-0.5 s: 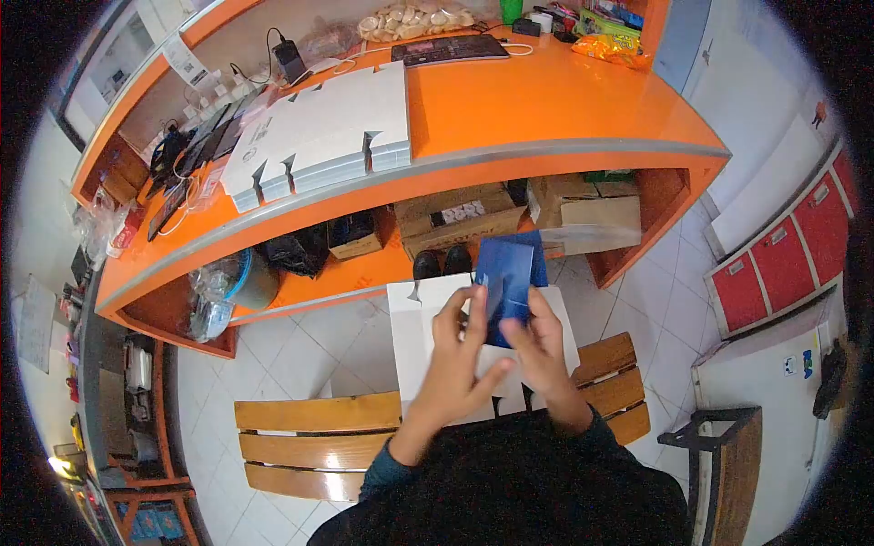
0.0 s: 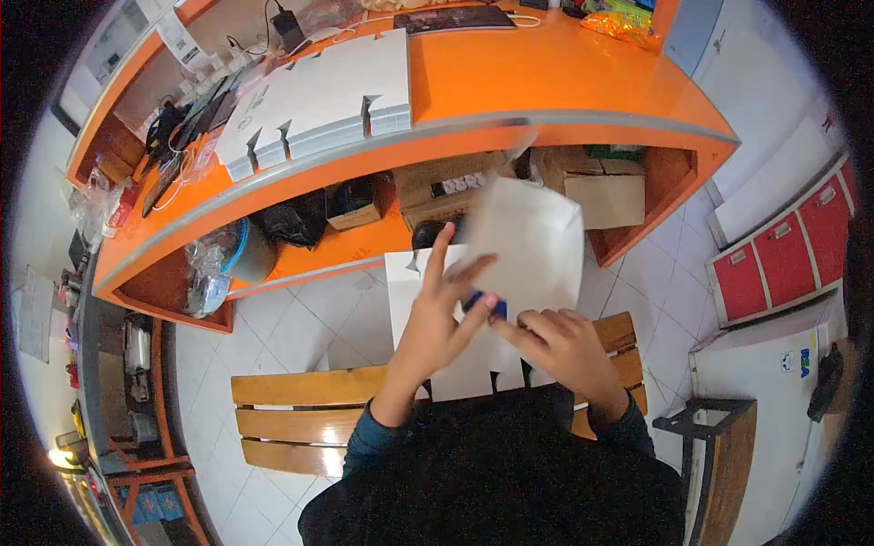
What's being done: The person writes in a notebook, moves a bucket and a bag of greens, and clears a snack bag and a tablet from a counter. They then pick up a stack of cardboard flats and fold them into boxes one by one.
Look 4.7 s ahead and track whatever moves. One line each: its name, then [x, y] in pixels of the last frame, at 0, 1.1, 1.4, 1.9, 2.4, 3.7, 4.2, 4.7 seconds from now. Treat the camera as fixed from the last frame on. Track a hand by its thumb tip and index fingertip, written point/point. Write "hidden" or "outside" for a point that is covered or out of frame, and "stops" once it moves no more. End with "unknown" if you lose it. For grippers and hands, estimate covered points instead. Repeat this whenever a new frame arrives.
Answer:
blue and white cardboard box: [526, 253] [584, 65] [596, 73] stops
blue and white cardboard box: [471, 334] [471, 334] [468, 311] [471, 293] [482, 281] [489, 290] [530, 282] [494, 267]
left hand: [491, 295]/[483, 278] [412, 391]/[416, 380] [406, 346]/[408, 346] [449, 329]/[443, 319] [459, 319]/[458, 287] [527, 363]/[514, 346] [512, 372]/[501, 324] [480, 326]/[465, 273]
right hand: [535, 337]/[508, 313] [562, 76]/[567, 50] [455, 394]/[434, 357] [469, 315]/[452, 290] [540, 347]/[533, 325] [547, 330]/[556, 273] [544, 296]/[519, 277] [512, 351]/[500, 324]

